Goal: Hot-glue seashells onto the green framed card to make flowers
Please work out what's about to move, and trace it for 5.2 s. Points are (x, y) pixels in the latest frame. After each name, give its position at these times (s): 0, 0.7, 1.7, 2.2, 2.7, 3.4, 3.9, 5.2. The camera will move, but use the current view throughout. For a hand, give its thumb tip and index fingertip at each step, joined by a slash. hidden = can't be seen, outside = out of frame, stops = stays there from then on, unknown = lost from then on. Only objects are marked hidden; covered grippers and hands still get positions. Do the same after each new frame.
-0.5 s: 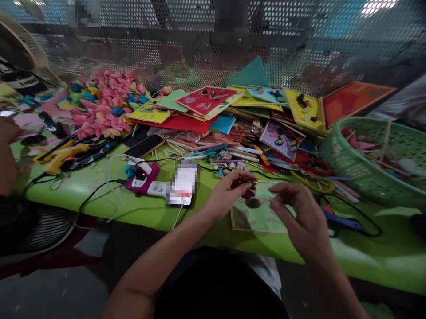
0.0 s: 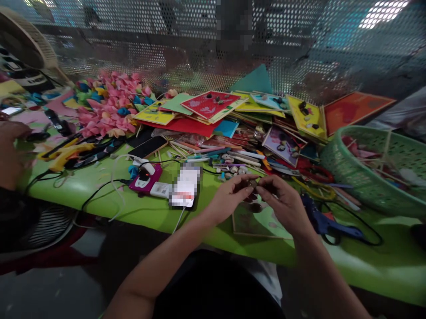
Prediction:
small seashell: (256, 183) (257, 189) stops
left hand: (258, 189)/(259, 178) (257, 193)/(259, 187) (254, 196)/(258, 192) stops
right hand: (258, 187)/(258, 190) (257, 191)/(259, 196) (259, 193)/(263, 204) (257, 191)/(261, 204) (257, 190)/(256, 202) stops

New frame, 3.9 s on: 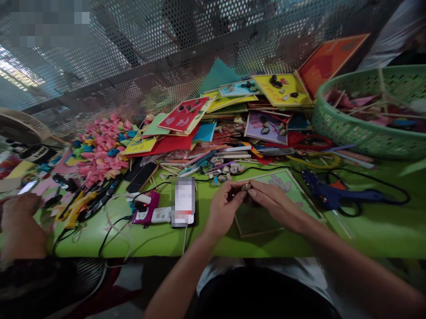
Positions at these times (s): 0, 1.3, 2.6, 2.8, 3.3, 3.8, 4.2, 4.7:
left hand: (249, 192)/(248, 187) (250, 192)/(248, 188) (243, 187)/(241, 180) (242, 186)/(244, 181) (244, 188)/(248, 182) stops

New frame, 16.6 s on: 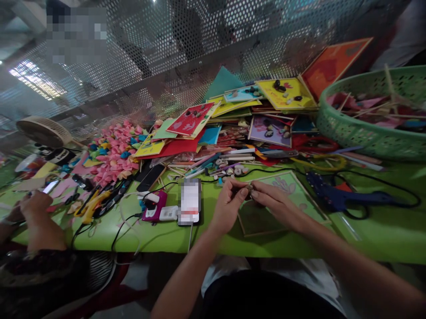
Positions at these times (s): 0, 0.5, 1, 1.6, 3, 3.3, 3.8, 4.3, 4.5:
right hand: (250, 192)/(257, 201) (252, 193)/(258, 201) (252, 191)/(261, 201) (256, 191)/(266, 201) (259, 189)/(261, 197) (257, 187)/(258, 195) (253, 187)/(254, 188) (256, 186)/(257, 189) (257, 185)/(258, 189)

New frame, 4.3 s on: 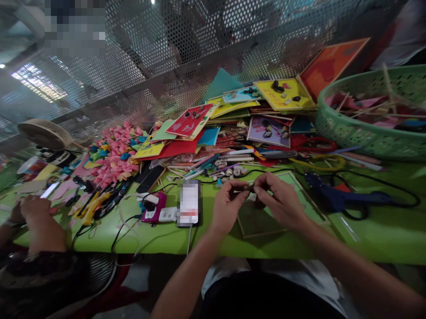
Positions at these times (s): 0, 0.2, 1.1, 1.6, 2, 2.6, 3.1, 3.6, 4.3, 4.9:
right hand: (255, 187)/(256, 190) (256, 185)/(257, 189) (252, 186)/(249, 183) (250, 189)/(250, 190) (252, 188)/(250, 188) (259, 183)/(257, 181) (248, 189)/(255, 197) (250, 190)/(257, 199) stops

